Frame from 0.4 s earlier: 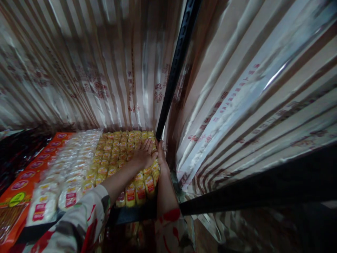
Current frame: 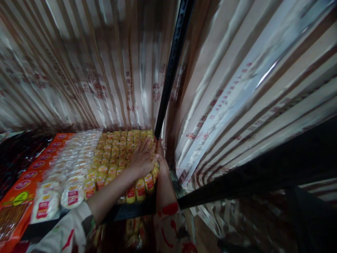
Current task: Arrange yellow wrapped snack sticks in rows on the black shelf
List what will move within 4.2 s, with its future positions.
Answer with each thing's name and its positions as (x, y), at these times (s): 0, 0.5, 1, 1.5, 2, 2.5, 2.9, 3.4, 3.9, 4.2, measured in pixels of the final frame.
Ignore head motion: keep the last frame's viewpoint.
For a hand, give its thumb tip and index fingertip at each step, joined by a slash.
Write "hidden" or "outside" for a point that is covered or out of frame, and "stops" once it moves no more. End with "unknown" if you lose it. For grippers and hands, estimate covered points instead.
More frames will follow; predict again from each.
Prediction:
left hand: (157, 156)/(155, 146) (155, 171)/(158, 163) (155, 172)/(157, 162) (156, 172)/(161, 164) unknown

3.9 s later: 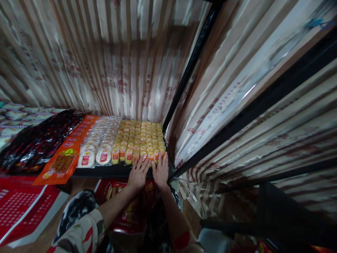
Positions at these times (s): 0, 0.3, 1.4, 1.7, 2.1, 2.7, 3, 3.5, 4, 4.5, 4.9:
left hand: (145, 172)/(151, 162) (145, 171)/(151, 162) (144, 173)/(145, 163) (143, 174)/(144, 163) (140, 173)/(141, 161) (135, 171)/(134, 159) (131, 169)/(128, 157) (124, 168)/(122, 156) (121, 166)/(120, 156) (112, 159)/(113, 150) (99, 143)/(96, 133)
right hand: (153, 162)/(160, 153) (152, 161)/(161, 152) (153, 160)/(161, 152) (153, 161)/(161, 153) (153, 161)/(161, 152) (153, 160)/(161, 152) (153, 161)/(160, 152) (153, 161)/(160, 153) (153, 161)/(160, 152) (150, 161)/(154, 150) (107, 127)/(113, 121)

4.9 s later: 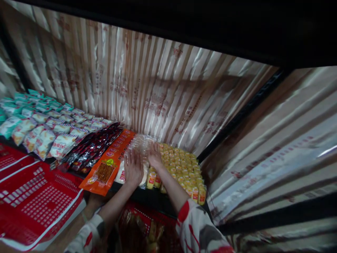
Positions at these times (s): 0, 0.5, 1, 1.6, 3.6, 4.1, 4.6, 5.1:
left hand: (140, 164)/(140, 153) (139, 148)/(139, 144) (138, 150)/(139, 145) (141, 141)/(141, 139) unknown
right hand: (150, 149)/(153, 144) (142, 146)/(146, 142) (142, 147)/(146, 143) (143, 140)/(146, 137) (138, 144)/(141, 139) (135, 149)/(137, 143) (136, 150)/(138, 145) (136, 185)/(133, 178)

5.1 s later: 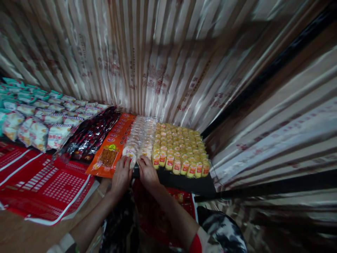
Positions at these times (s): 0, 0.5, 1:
left hand: (132, 168)/(131, 158) (133, 165)/(131, 157) (125, 148)/(127, 143)
right hand: (141, 167)/(137, 161) (142, 173)/(139, 162) (134, 165)/(134, 153)

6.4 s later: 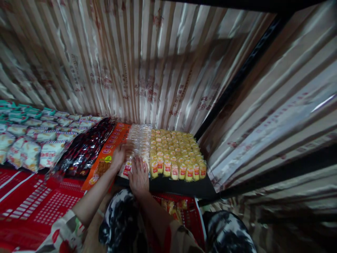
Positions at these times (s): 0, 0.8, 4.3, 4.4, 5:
yellow wrapped snack stick: hidden hidden (164, 212) (166, 215) (170, 220)
left hand: (126, 145)/(128, 144) (128, 176)/(132, 172) unknown
right hand: (129, 172)/(132, 160) (137, 169)/(134, 160) (166, 215)/(166, 206) (170, 218)/(167, 206) (174, 233)/(171, 216)

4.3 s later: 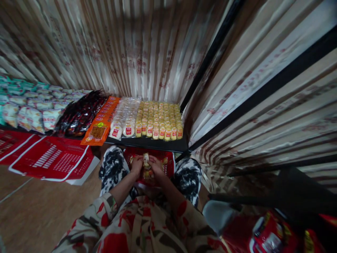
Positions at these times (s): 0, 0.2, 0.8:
right hand: (147, 161)/(148, 157) (149, 161)/(149, 156) (149, 168)/(148, 159)

